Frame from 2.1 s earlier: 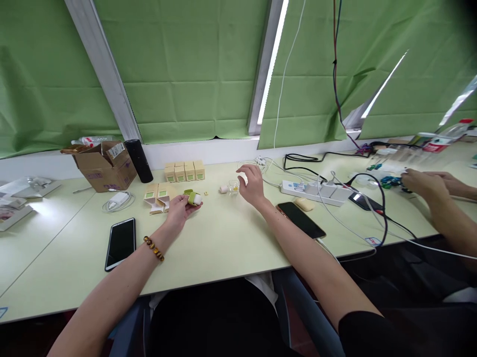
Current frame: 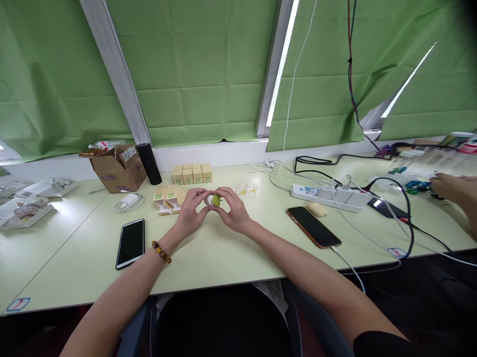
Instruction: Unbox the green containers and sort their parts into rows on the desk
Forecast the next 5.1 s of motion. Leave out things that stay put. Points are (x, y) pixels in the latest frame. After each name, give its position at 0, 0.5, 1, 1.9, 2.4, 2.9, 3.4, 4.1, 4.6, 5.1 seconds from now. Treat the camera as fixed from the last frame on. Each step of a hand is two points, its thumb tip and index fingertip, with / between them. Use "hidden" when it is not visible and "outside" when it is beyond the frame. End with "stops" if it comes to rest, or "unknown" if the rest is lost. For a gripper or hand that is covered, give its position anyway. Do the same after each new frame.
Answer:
green square container base: (216, 200) (217, 198) (216, 200) (215, 199) (214, 199) (211, 207) (212, 217) stops
white round insert: (209, 200) (212, 201) (212, 202) (213, 203) (206, 199) (195, 188) (196, 188) (213, 197) (232, 179) (222, 187)
left hand: (212, 205)/(213, 192) (213, 206)/(214, 198) (213, 207)/(217, 197) (211, 206)/(215, 196) (207, 202)/(209, 194) (192, 188)/(194, 185) (193, 189)/(196, 186) (213, 202)/(209, 192) (199, 197)/(199, 193) (198, 199)/(200, 195)
right hand: (214, 206)/(211, 193) (213, 203)/(210, 194) (215, 203)/(209, 194) (216, 201)/(208, 194) (211, 207)/(208, 194) (216, 214)/(211, 202) (220, 223)/(210, 209) (216, 200)/(214, 193) (236, 178)/(230, 180) (225, 190)/(222, 187)

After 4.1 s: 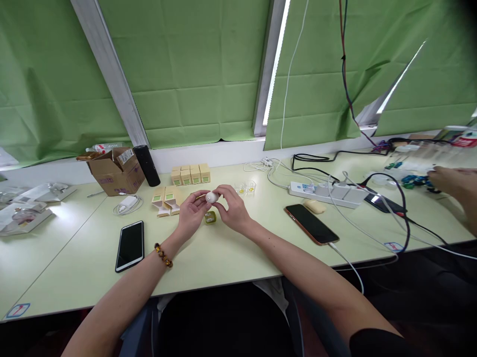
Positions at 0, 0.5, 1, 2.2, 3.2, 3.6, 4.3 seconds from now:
green square container base: (210, 216) (210, 216) (210, 216) (210, 216) (213, 199) (221, 195) (221, 194)
white round insert: (211, 197) (229, 179) (219, 187) (219, 193) stops
left hand: (211, 203)/(207, 193) (198, 198)/(197, 194) (196, 200)/(198, 196) (195, 200)/(197, 196) (184, 191)/(184, 192) (203, 199)/(202, 197) (206, 200)/(206, 199)
right hand: (214, 200)/(212, 193) (234, 178)/(228, 180) (223, 190)/(220, 187) (229, 193)/(221, 183) (214, 205)/(211, 197) (226, 192)/(219, 194) (226, 196)/(220, 188)

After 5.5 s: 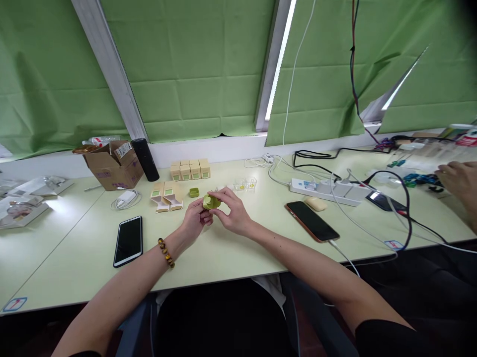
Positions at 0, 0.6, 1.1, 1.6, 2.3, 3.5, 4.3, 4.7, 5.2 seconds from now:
green square container base: (211, 202) (212, 199) (213, 202) (213, 201) (198, 190) (182, 185) (184, 185) (185, 183) (195, 187)
tiny yellow-green ring: hidden hidden hidden hidden (215, 201) (208, 188) hidden hidden hidden
left hand: (211, 207)/(208, 208) (206, 196)/(213, 199) (209, 199)/(212, 202) (212, 199)/(217, 199) (194, 189)/(197, 188) (180, 186)/(178, 180) (181, 187)/(179, 181) (185, 186)/(179, 179) (199, 194)/(191, 178)
right hand: (212, 208)/(207, 194) (213, 206)/(212, 192) (218, 201)/(211, 201) (218, 199)/(212, 201) (219, 200)/(215, 203) (211, 188)/(209, 189) (211, 193)/(208, 194) (205, 191)/(201, 189) (202, 191)/(198, 191)

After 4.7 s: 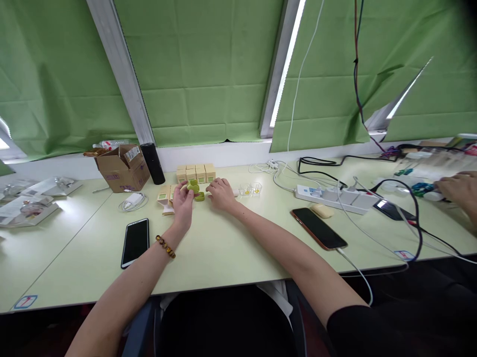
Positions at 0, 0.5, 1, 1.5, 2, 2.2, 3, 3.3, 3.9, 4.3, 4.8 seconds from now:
green square container base: (193, 186) (204, 191) (212, 197) (219, 197) (213, 199) (215, 198) (196, 195) stops
left hand: (193, 190)/(186, 183) (207, 198)/(199, 182) (214, 204)/(213, 189) (211, 202)/(209, 187) (212, 202)/(214, 192) (214, 206)/(219, 205) (189, 198)/(190, 203) (190, 199)/(191, 203) (186, 187)/(189, 188) (204, 197)/(207, 192) (203, 197)/(207, 191)
right hand: (210, 195)/(207, 193) (207, 195)/(204, 195) (218, 194)/(214, 192) (219, 194)/(215, 196) (218, 198)/(217, 194) (217, 204)/(215, 194) (218, 207)/(214, 202) (218, 208)/(214, 203) (219, 213)/(218, 214) (217, 217)/(216, 218) (217, 217)/(215, 218)

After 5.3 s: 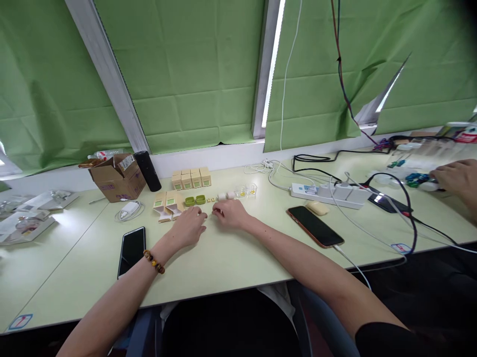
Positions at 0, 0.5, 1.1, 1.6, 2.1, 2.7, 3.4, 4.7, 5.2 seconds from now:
small tan box with green label: (205, 177) (205, 177) (205, 177) (205, 179) (217, 204) (212, 207) (220, 209) (220, 219) (222, 220)
left hand: (204, 226)/(206, 221) (204, 228)/(206, 227) (205, 228)/(206, 227) (200, 218)/(203, 214) (210, 203)/(223, 208) (204, 215)/(207, 204) (208, 227)/(207, 204) (218, 228)/(222, 215) (219, 225)/(225, 219)
right hand: (216, 211)/(215, 214) (219, 182)/(214, 177) (212, 184)/(208, 176) (210, 179)/(214, 173) (226, 200)/(228, 193) (220, 215)/(220, 199) (218, 217)/(223, 206) (223, 223)/(217, 204) (223, 226)/(217, 204)

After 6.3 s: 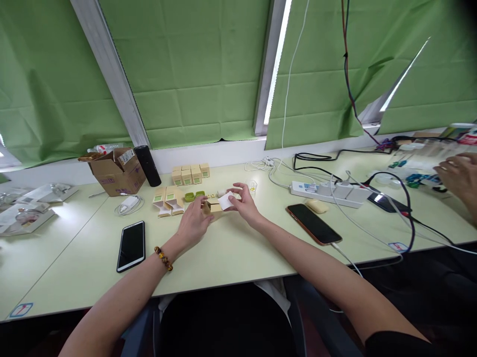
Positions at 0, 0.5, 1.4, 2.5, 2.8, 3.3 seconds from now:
small tan box with green label: (215, 208) (213, 210) (212, 207) (196, 194) (200, 194) (203, 196)
green container with clear cover: hidden hidden (215, 209) (221, 214) stops
left hand: (211, 215)/(208, 201) (211, 215)/(211, 199) (213, 217)/(213, 196) (199, 201)/(191, 182) (198, 195)/(191, 183) (196, 194)/(203, 192)
right hand: (229, 196)/(234, 187) (229, 204)/(216, 201) (221, 211)/(217, 206) (224, 208)/(223, 210) (224, 208)/(221, 208) (212, 196)/(209, 198)

